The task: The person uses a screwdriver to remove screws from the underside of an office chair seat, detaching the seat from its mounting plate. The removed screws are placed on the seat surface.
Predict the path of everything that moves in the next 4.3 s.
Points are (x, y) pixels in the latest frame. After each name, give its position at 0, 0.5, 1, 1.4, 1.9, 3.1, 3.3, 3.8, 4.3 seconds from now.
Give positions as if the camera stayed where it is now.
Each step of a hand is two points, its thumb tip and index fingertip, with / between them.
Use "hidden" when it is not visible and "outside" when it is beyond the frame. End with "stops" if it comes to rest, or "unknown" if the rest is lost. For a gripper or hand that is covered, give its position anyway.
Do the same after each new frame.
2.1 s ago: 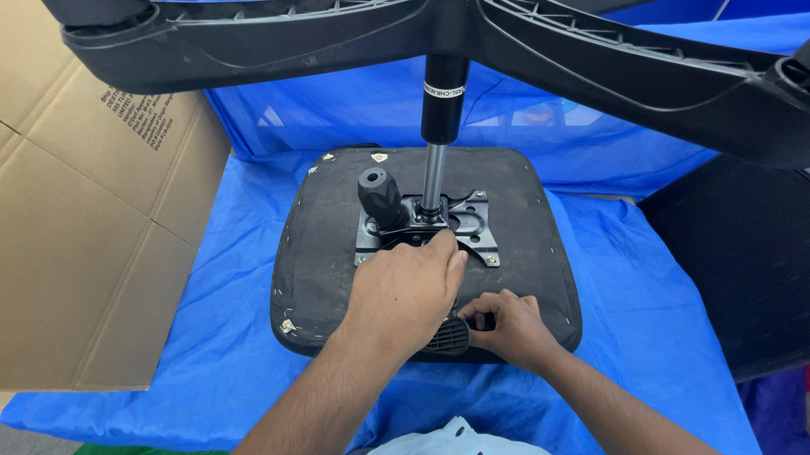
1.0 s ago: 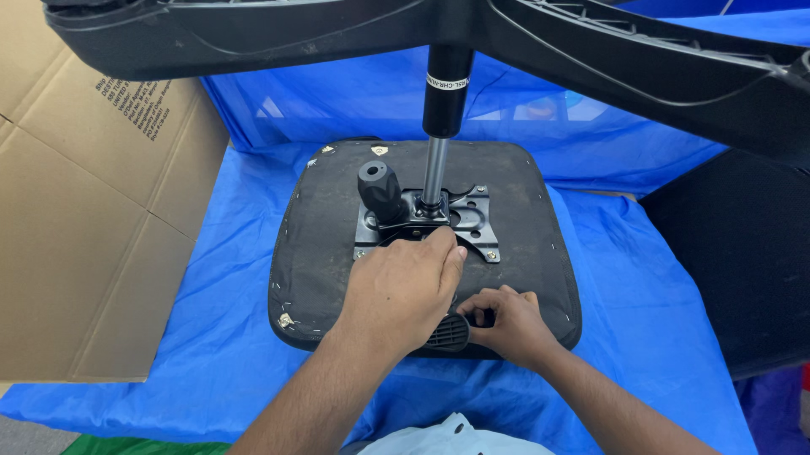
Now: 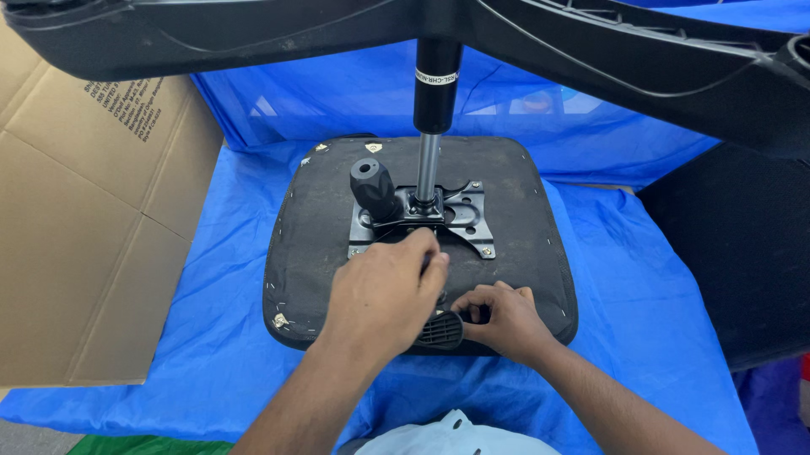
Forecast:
screwdriver with patterned handle: (440, 300) (314, 237) (308, 273) (317, 265) (316, 244) stops
left hand: (443, 256)/(429, 263) (278, 244)/(288, 237) (294, 296)/(288, 283) (312, 295)/(301, 277) (311, 270)/(301, 254) (317, 271)/(304, 256) stops
right hand: (459, 333)/(457, 318) (452, 332)/(457, 322) (451, 332)/(458, 320) (455, 321)/(453, 312) (460, 319)/(454, 311) (466, 316)/(456, 316) (454, 328)/(443, 316) (456, 324)/(446, 319) (470, 315)/(464, 313)

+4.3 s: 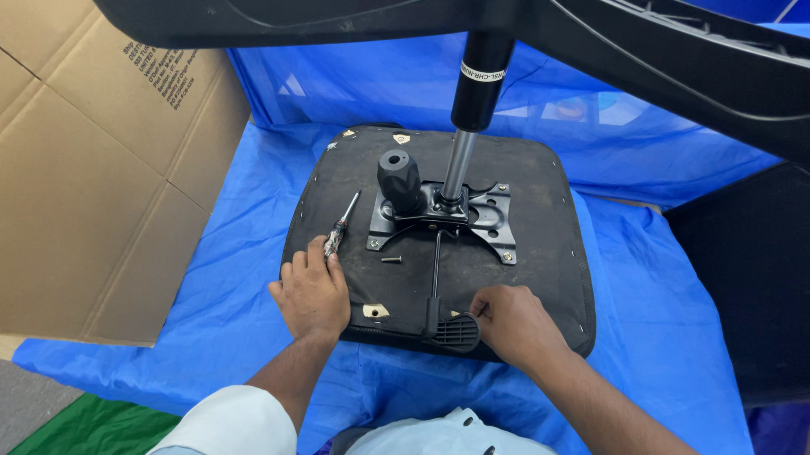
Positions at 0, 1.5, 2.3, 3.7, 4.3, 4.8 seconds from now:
right hand: (482, 318)/(476, 315) (481, 319)/(465, 306) (485, 321)/(472, 314) (470, 332)/(458, 312) (471, 326)/(466, 311) (472, 329)/(459, 309)

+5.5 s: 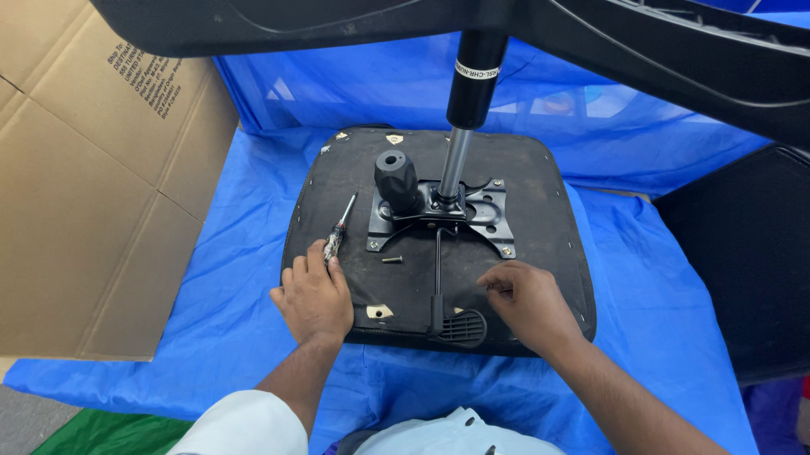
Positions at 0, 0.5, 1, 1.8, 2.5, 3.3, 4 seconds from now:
screwdriver with patterned handle: (338, 233) (337, 233) (337, 234) (338, 231) (338, 230) (349, 241) (352, 246)
left hand: (334, 260)/(319, 243) (333, 260)/(320, 244) (335, 262)/(321, 245) (335, 258)/(322, 242) (335, 256)/(320, 236) (351, 262)/(339, 248) (357, 274)/(342, 255)
right hand: (489, 288)/(481, 278) (496, 289)/(490, 280) (493, 286)/(497, 263) (491, 285)/(494, 267) (488, 285)/(495, 279) (490, 289)/(498, 284) (455, 337)/(455, 313)

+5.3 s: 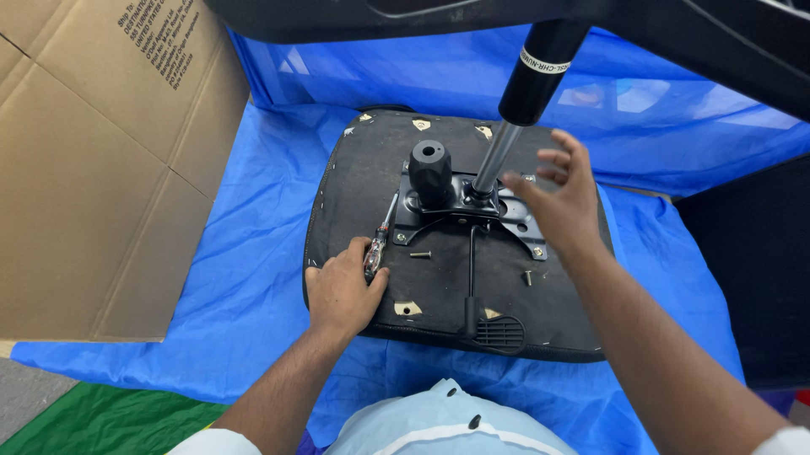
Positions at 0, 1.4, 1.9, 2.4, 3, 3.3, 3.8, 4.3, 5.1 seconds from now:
screwdriver with patterned handle: (380, 239) (278, 253) (284, 259) (284, 243) (291, 251) (292, 242) (297, 235) (259, 228) (329, 214)
left hand: (384, 271)/(367, 247) (285, 217)/(274, 230) (286, 224)/(272, 243) (297, 228)/(279, 222) (292, 232)/(286, 214) (303, 219)/(279, 229) (309, 216)/(294, 222) (244, 164)/(225, 187) (312, 226)/(305, 203)
right hand: (504, 184)/(555, 137) (490, 115)/(538, 93) (333, 304)/(322, 283) (325, 303)/(323, 292) (325, 305)/(325, 294) (325, 302)/(329, 296) (323, 310)/(333, 299) (317, 310)/(326, 302) (312, 311)/(319, 297)

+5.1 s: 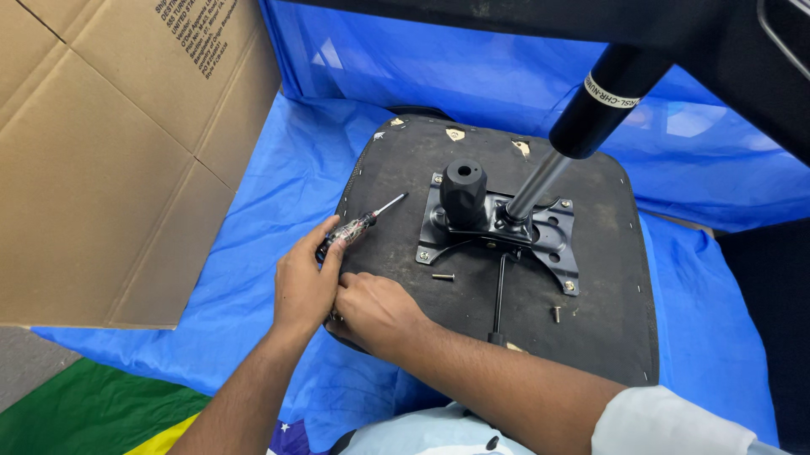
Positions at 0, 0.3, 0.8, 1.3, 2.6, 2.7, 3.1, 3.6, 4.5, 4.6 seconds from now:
left hand: (341, 237)/(336, 212) (357, 252)/(352, 230) (356, 249)/(354, 230) (357, 249)/(353, 230) (361, 249)/(359, 226) stops
right hand: (333, 325)/(341, 310) (344, 325)/(352, 314) (338, 328)/(347, 313) (340, 325)/(353, 315) (343, 323)/(339, 323) (335, 326)/(326, 323) (342, 325)/(338, 324) stops

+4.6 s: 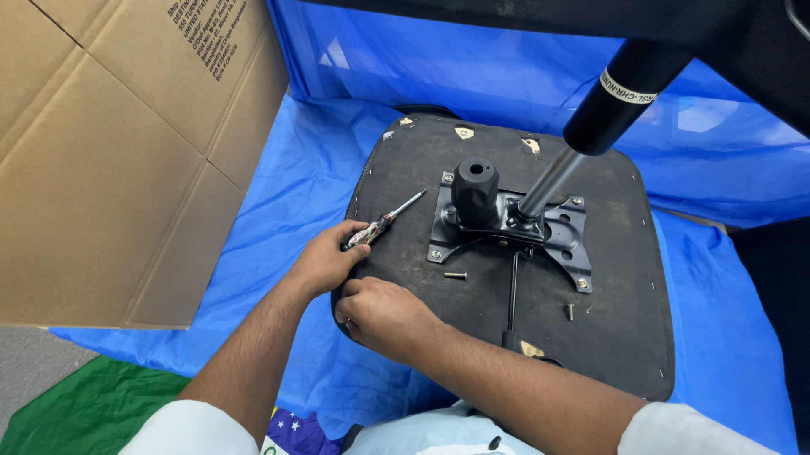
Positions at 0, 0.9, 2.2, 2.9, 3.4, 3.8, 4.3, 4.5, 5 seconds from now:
right hand: (352, 326)/(348, 324) (350, 330)/(347, 318) (352, 322)/(350, 322) (349, 313)/(354, 315) (353, 324)/(350, 322) (350, 317)/(352, 320) (346, 323)/(352, 319) (351, 318)/(354, 322) (353, 322)/(363, 319)

